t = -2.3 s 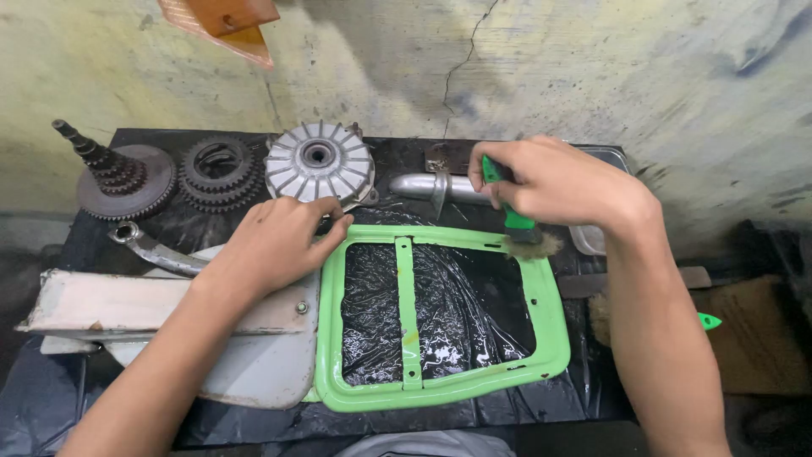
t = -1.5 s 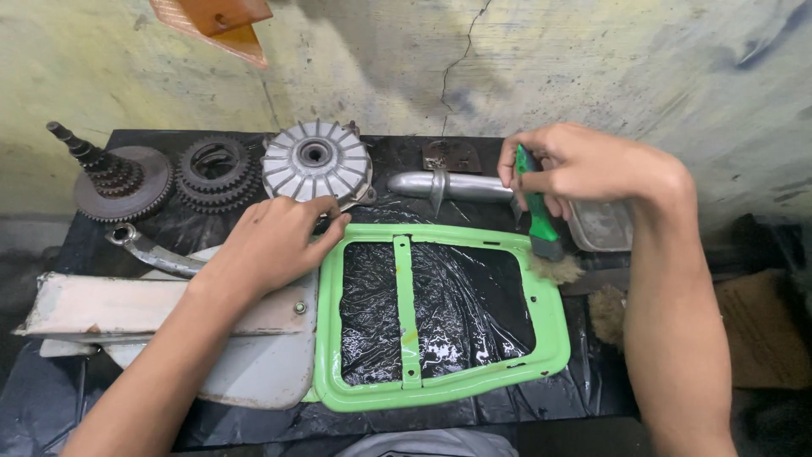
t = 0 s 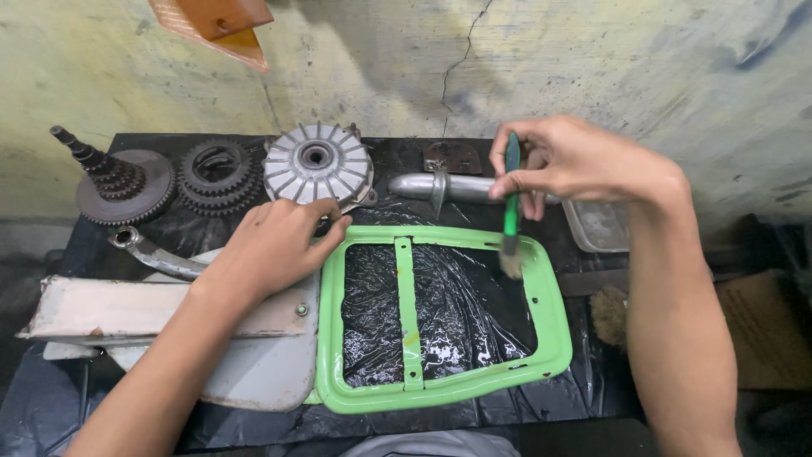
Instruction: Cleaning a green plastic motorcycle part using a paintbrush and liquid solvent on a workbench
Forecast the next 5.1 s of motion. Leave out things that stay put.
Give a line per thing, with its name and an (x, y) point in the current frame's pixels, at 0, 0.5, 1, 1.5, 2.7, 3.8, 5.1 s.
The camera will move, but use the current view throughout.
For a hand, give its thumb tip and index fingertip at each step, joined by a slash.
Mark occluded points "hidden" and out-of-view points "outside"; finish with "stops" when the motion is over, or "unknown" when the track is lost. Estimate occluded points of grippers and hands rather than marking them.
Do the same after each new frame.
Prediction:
green-handled paintbrush: (511, 213) (529, 233) (529, 225) (541, 233) (532, 207) (531, 253) (563, 215)
right hand: (502, 189)/(496, 181) (528, 225)/(512, 216) (521, 208)/(522, 209) (523, 218)/(531, 219) (525, 187)/(515, 189) (508, 238)/(503, 243) (551, 173)/(550, 165)

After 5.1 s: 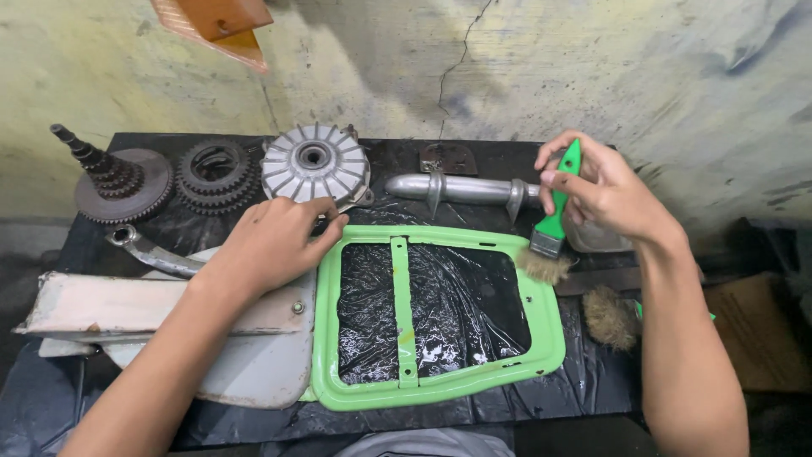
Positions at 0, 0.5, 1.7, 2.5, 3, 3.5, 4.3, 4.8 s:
green-handled paintbrush: (554, 216) (549, 236) (543, 235) (543, 262) (517, 301) (462, 309) (467, 311) (432, 251)
right hand: (542, 175)/(542, 167) (533, 202)/(519, 185) (528, 199)/(522, 196) (517, 231)/(516, 235) (479, 272)/(482, 273) (444, 271)/(441, 269) (445, 279)/(443, 278) (451, 223)/(453, 218)

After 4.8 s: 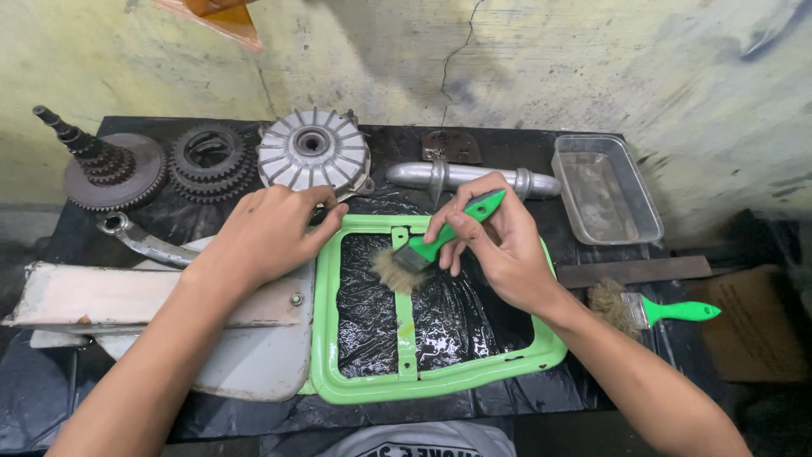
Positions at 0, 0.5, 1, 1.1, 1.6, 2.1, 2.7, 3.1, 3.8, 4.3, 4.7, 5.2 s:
green-handled paintbrush: (434, 242) (428, 279) (440, 241) (432, 276) (443, 210) (378, 267) (384, 323) (379, 272) (385, 305) (380, 266) (401, 214) (381, 255)
left hand: (338, 207)/(327, 213) (338, 206)/(327, 213) (338, 208)/(327, 212) (338, 207)/(327, 213) (337, 207)/(326, 212) (320, 201)/(330, 199) (326, 203)/(332, 198) stops
right hand: (454, 213)/(456, 208) (437, 242)/(432, 237) (466, 211)/(458, 215) (450, 235)/(442, 241) (465, 205)/(458, 207) (392, 300)/(379, 306) (418, 321)/(407, 326) (421, 265)/(394, 262) (429, 288)/(396, 291) (424, 262)/(393, 257) (433, 237)/(408, 214) (422, 270)/(395, 256)

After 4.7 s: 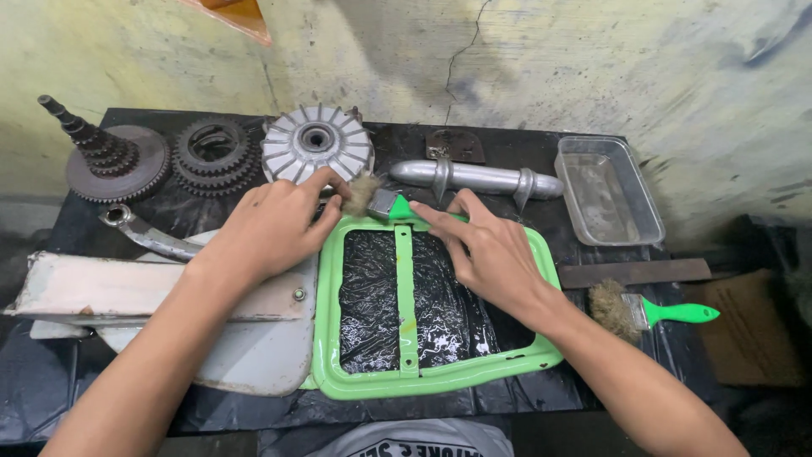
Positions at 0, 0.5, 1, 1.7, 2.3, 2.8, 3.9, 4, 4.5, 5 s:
green-handled paintbrush: (406, 211) (386, 252) (384, 307) (391, 250) (397, 230) (392, 264) (407, 341) (418, 340) (397, 310) (448, 270)
right hand: (438, 234)/(413, 212) (427, 267)/(399, 253) (428, 294)/(396, 296) (430, 255)/(404, 245) (435, 239)/(411, 221) (432, 260)/(403, 252) (442, 323)/(411, 327) (453, 327)/(422, 327) (425, 279)/(393, 294) (462, 221)/(442, 243)

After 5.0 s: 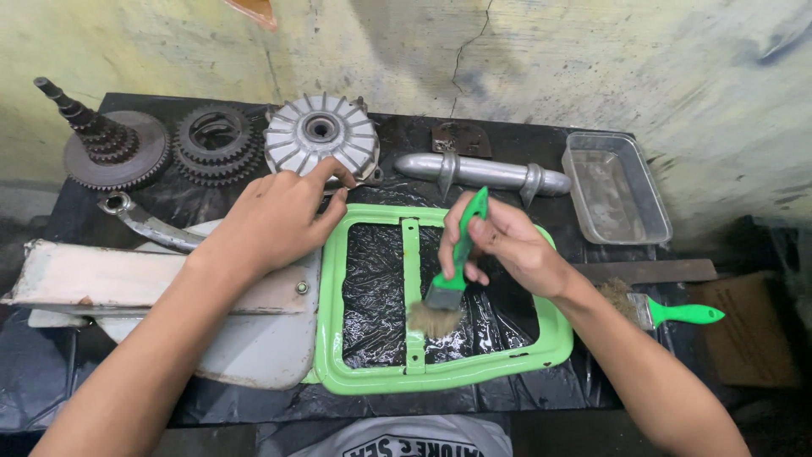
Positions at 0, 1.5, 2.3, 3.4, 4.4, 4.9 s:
green-handled paintbrush: (454, 267) (432, 203) (537, 200) (577, 201) (563, 250) (565, 246)
left hand: (342, 195)/(342, 187) (327, 195)/(341, 185) stops
right hand: (470, 217)/(449, 239) (460, 203)/(462, 194) (556, 180)/(551, 179) (589, 163)/(588, 163) (556, 210)/(545, 211) (560, 210)/(555, 207)

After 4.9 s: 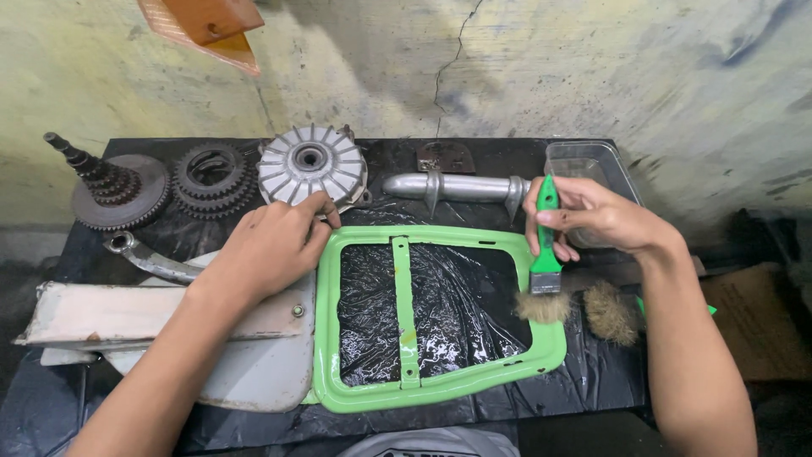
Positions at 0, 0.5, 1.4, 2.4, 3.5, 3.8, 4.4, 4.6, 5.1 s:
green-handled paintbrush: (546, 254) (554, 205) (563, 241) (555, 234) (555, 249) (556, 205) (551, 237) (559, 203) (556, 212)
right hand: (538, 220)/(533, 218) (565, 170)/(564, 165) (558, 204)/(555, 202) (556, 203)/(548, 200) (548, 212)/(536, 200) (562, 185)/(577, 169) (533, 210)/(542, 196) (556, 172)/(566, 153) (549, 176)/(557, 158)

